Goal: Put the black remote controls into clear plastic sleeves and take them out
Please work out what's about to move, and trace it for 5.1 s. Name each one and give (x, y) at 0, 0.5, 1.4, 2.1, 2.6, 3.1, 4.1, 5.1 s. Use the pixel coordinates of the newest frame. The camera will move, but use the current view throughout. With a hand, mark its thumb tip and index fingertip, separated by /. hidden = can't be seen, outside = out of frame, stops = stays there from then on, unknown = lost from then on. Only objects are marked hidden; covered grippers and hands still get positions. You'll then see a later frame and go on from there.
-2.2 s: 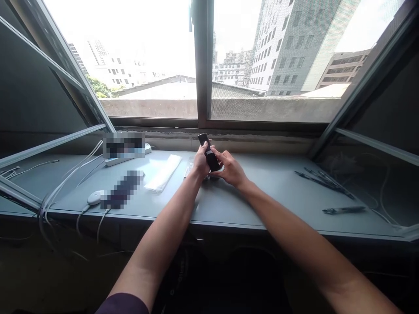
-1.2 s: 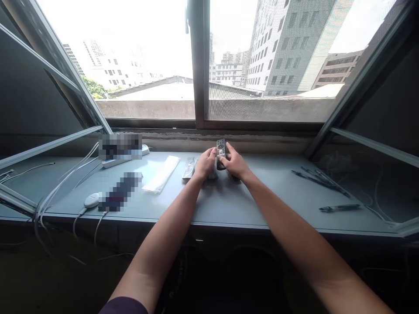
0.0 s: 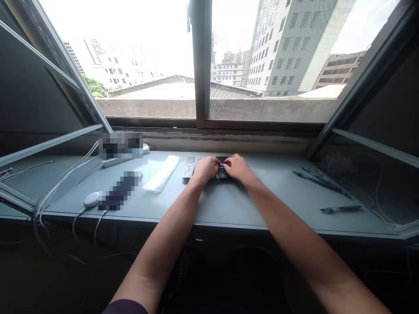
black remote control: hidden hidden (211, 165) (211, 153) (210, 151) (213, 162) (218, 164) (224, 171)
clear plastic sleeve: hidden hidden (211, 165) (211, 152) (211, 154) (214, 166) (216, 159) (214, 151)
left hand: (216, 165)/(222, 163) (207, 161)/(214, 157) (205, 151)/(211, 148) (212, 146)/(206, 142) (203, 140)/(203, 141) (201, 140)/(210, 144) (205, 139)/(217, 145) (214, 143)/(219, 147)
right hand: (224, 165)/(224, 163) (212, 176)/(210, 168) (209, 170)/(214, 171) (214, 159)/(219, 152) (212, 159)/(214, 160) (210, 170)/(210, 172) (211, 163)/(213, 165) (213, 160)/(215, 163)

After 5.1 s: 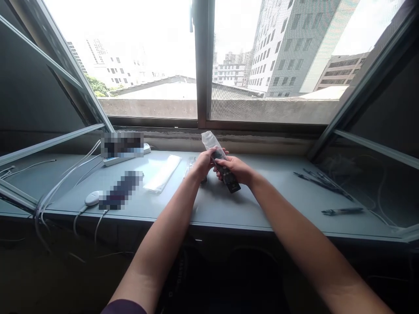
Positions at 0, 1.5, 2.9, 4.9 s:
black remote control: (225, 172) (230, 164) (229, 164) (222, 151)
clear plastic sleeve: (215, 151) (197, 156) (162, 175) (164, 172)
left hand: (215, 144)/(220, 147) (175, 149)/(185, 141) (176, 148)/(168, 153) (214, 142)/(219, 143)
right hand: (214, 160)/(216, 163) (216, 161)/(216, 163) (217, 156)/(217, 159) (225, 148)/(220, 152)

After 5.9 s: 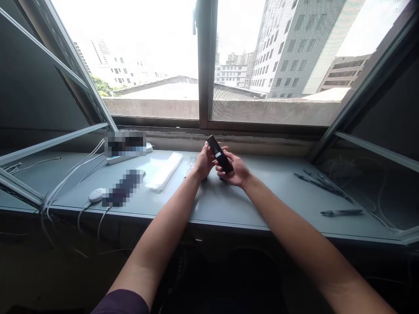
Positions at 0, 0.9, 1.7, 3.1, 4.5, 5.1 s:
black remote control: (220, 155) (218, 159) (223, 152) (215, 154) (203, 147) (196, 148)
black battery cover: (225, 164) hidden hidden (220, 164) (220, 150) (222, 146)
left hand: (208, 142)/(221, 144) (210, 140)/(217, 141) (222, 149)/(222, 146) (212, 141)/(217, 142) (212, 144)/(206, 146) (206, 147)/(199, 145)
right hand: (222, 152)/(217, 156) (216, 155)/(215, 158) (226, 148)/(221, 155) (214, 156)/(213, 156) (223, 152)/(227, 149) (222, 153)/(225, 152)

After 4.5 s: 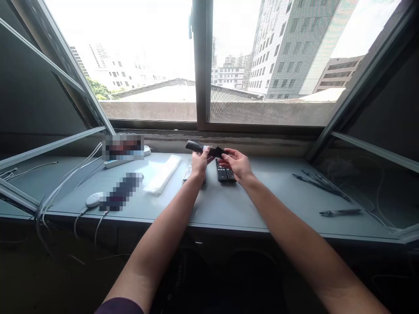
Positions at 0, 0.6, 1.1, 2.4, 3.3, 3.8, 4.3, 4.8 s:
black remote control: (202, 149) (194, 150) (195, 149) (198, 149) (206, 153) (211, 156) stops
black battery cover: (218, 152) (220, 147) (213, 177) (227, 153) (220, 159) (215, 158) stops
left hand: (210, 146)/(205, 148) (204, 149)/(197, 147) (205, 150)/(199, 148) (205, 148)/(199, 149) (211, 149)/(213, 150) (213, 152)/(215, 153) stops
right hand: (221, 154)/(225, 150) (220, 155)/(223, 153) (221, 159)/(217, 158) (229, 153)/(227, 150) (216, 163)/(214, 155) (219, 158)/(210, 150) (219, 161)/(207, 152) (211, 169)/(205, 156)

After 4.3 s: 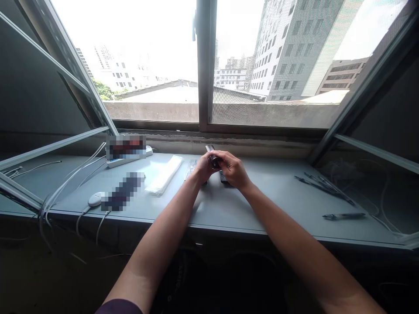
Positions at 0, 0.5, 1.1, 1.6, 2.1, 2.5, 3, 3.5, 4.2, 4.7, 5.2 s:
black remote control: (213, 157) (213, 158) (211, 155) (215, 151) (212, 156) (214, 167) (216, 173) stops
left hand: (215, 152)/(217, 154) (211, 150)/(219, 152) (211, 150)/(218, 148) (213, 149)/(218, 148) (212, 155)/(205, 147) (212, 164)/(212, 154) (212, 166)/(213, 165) (213, 163)/(211, 164) (206, 162)/(202, 162) (207, 169)/(202, 165) (204, 165)/(205, 158)
right hand: (221, 162)/(210, 153) (213, 170)/(207, 157) (210, 169)/(207, 158) (213, 167)/(213, 152) (213, 174)/(210, 157) (216, 173)/(214, 169) stops

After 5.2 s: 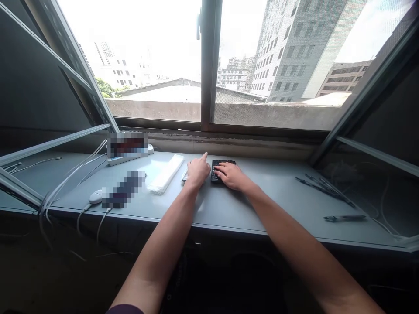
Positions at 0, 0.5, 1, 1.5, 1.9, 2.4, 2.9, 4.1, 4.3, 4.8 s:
black remote control: (205, 172) (205, 170) (210, 158) (215, 158) (211, 156) (209, 165) (213, 168) (227, 180) (226, 182) (228, 180)
clear plastic sleeve: (205, 172) (205, 170) (209, 158) (215, 159) (210, 156) (207, 164) (214, 170) (221, 163) (214, 158) (221, 159)
left hand: (205, 164)/(206, 157) (205, 162)/(206, 163) (205, 145)/(205, 147) (210, 145)/(209, 142) (199, 146)/(202, 141) (196, 144)/(203, 141) (201, 143)/(212, 142) (219, 154)/(227, 151) (210, 147)/(220, 144) (222, 154)/(231, 156)
right hand: (216, 171)/(214, 168) (216, 172)/(214, 168) (216, 163)/(212, 167) (211, 167)/(211, 162) (211, 176)/(212, 173) (213, 169)/(209, 158) (212, 173)/(210, 176) (215, 161)/(216, 167) (212, 166)/(213, 172) (217, 161)/(217, 165)

